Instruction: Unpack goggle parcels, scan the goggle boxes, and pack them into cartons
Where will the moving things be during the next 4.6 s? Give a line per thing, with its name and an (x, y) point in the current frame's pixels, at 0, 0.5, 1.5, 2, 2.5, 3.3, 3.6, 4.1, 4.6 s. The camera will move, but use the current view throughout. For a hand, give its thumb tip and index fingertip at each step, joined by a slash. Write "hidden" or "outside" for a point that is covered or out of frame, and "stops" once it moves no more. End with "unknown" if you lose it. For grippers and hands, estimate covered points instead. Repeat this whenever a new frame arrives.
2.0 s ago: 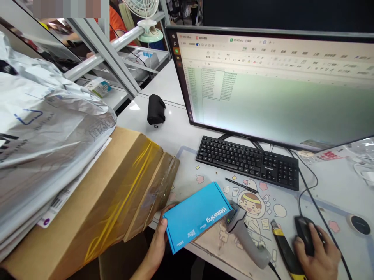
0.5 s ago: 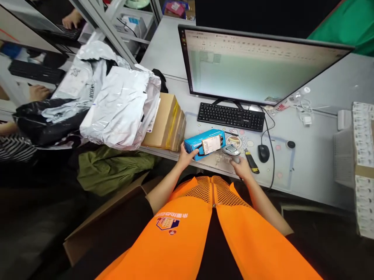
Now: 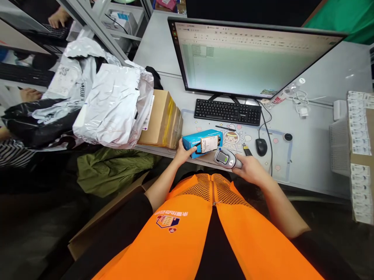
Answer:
blue goggle box: (203, 143) (202, 143) (200, 145) (200, 147) (201, 150) (203, 157) (202, 154) (208, 147) (203, 148)
gray barcode scanner: (228, 159) (226, 159) (236, 140) (246, 133) (246, 133) (246, 133) (237, 140) (244, 147) (245, 156)
left hand: (196, 148)/(184, 138) (195, 148)/(183, 138) (190, 151)/(183, 144) (191, 151)/(182, 146) unknown
right hand: (233, 168)/(233, 164) (233, 167)/(233, 163) (232, 150)/(240, 143) (239, 126)/(244, 120) (222, 139)/(224, 130) (226, 135)/(224, 126) (239, 147)/(246, 139) (238, 154)/(249, 147) (240, 165)/(239, 164)

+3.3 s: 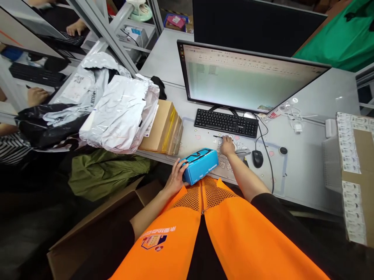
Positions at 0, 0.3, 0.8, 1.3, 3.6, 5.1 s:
blue goggle box: (200, 165) (200, 163) (205, 156) (201, 156) hidden hidden
gray barcode scanner: (243, 155) (233, 154) (239, 159) (236, 169) (211, 152) (250, 153)
white and black plastic mailer: (54, 122) (54, 122) (54, 122) (54, 122) (54, 122) (194, 168)
left hand: (190, 180)/(188, 165) (194, 178)/(185, 158) (187, 160)/(203, 166) (182, 161)/(197, 165) (27, 114)/(13, 97) (188, 172)/(179, 150)
right hand: (223, 145)/(223, 136) (236, 158)/(243, 150) (235, 165)/(246, 158) (236, 176)/(235, 174) (224, 161)/(232, 151) (243, 162)/(248, 155)

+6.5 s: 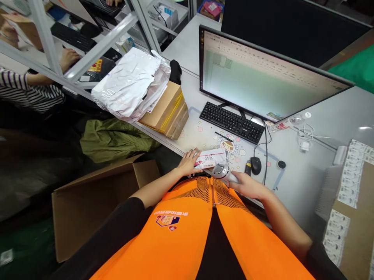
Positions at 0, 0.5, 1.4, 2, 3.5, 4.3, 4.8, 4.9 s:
gray barcode scanner: (224, 173) (237, 152) (235, 161) stops
left hand: (201, 171)/(200, 151) (200, 170)/(200, 150) (196, 164)/(194, 148) (196, 164)/(194, 148) (207, 120)/(206, 112) (241, 135)/(243, 124) (245, 133)/(244, 122) (245, 133)/(244, 123)
right hand: (228, 184)/(226, 180) (235, 159)/(239, 155) (242, 138)/(245, 136) (246, 145)/(250, 141) unknown

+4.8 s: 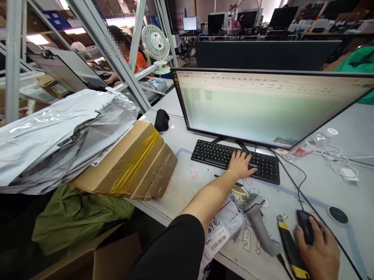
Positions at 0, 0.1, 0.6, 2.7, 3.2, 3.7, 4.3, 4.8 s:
gray barcode scanner: (259, 222) (259, 222) (259, 222) (259, 222) (259, 222) (259, 222) (282, 249) (266, 215)
yellow and black utility knife: (291, 248) (291, 248) (291, 248) (291, 248) (291, 248) (287, 229) (310, 260) (310, 260)
white and black plastic mailer: (221, 229) (221, 229) (221, 229) (221, 229) (221, 229) (209, 234) (216, 219) (209, 213)
left hand: (257, 169)/(251, 155) (257, 169)/(250, 155) (255, 171)/(251, 157) (201, 164)/(197, 154) (201, 164)/(198, 154) (189, 233)/(189, 216) (206, 249)/(196, 216) (198, 248)/(191, 211)
right hand: (298, 227)/(312, 215) (297, 228)/(310, 214) (295, 227)/(304, 213) (295, 227)/(306, 212) unknown

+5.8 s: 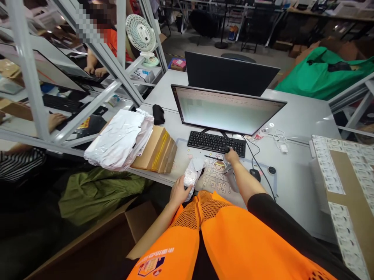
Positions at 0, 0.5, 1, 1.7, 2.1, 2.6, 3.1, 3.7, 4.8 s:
yellow and black utility knife: (246, 186) (246, 186) (246, 186) (248, 181) (227, 176) (202, 177) (235, 161) (219, 176) (219, 176)
white and black plastic mailer: (191, 176) (186, 179) (197, 170) (198, 175) (200, 178) (198, 180) (196, 180) (194, 185) (192, 198)
left hand: (189, 184)/(186, 175) (188, 180)/(181, 170) (191, 179)/(193, 164) (193, 180)/(193, 174) (190, 175)/(192, 176) (188, 174)/(191, 175) (184, 175)/(187, 177) (190, 174)/(192, 176) (204, 174)/(204, 170)
right hand: (227, 155)/(230, 151) (213, 175)/(215, 168) (221, 162)/(221, 157) (248, 184)/(249, 183) (225, 179)/(225, 175) (199, 181)/(201, 177) (227, 163)/(230, 162) (201, 177)/(197, 174) (210, 180)/(214, 179)

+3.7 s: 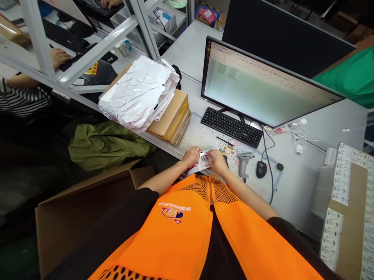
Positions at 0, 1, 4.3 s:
white and black plastic mailer: (200, 163) (195, 173) hidden
white goggle box: hidden (206, 167) (213, 155)
left hand: (199, 152)/(200, 154) (213, 156)/(214, 151) (207, 167)/(211, 140)
right hand: (211, 158)/(207, 154) (219, 162)/(221, 162) (244, 164)/(249, 163)

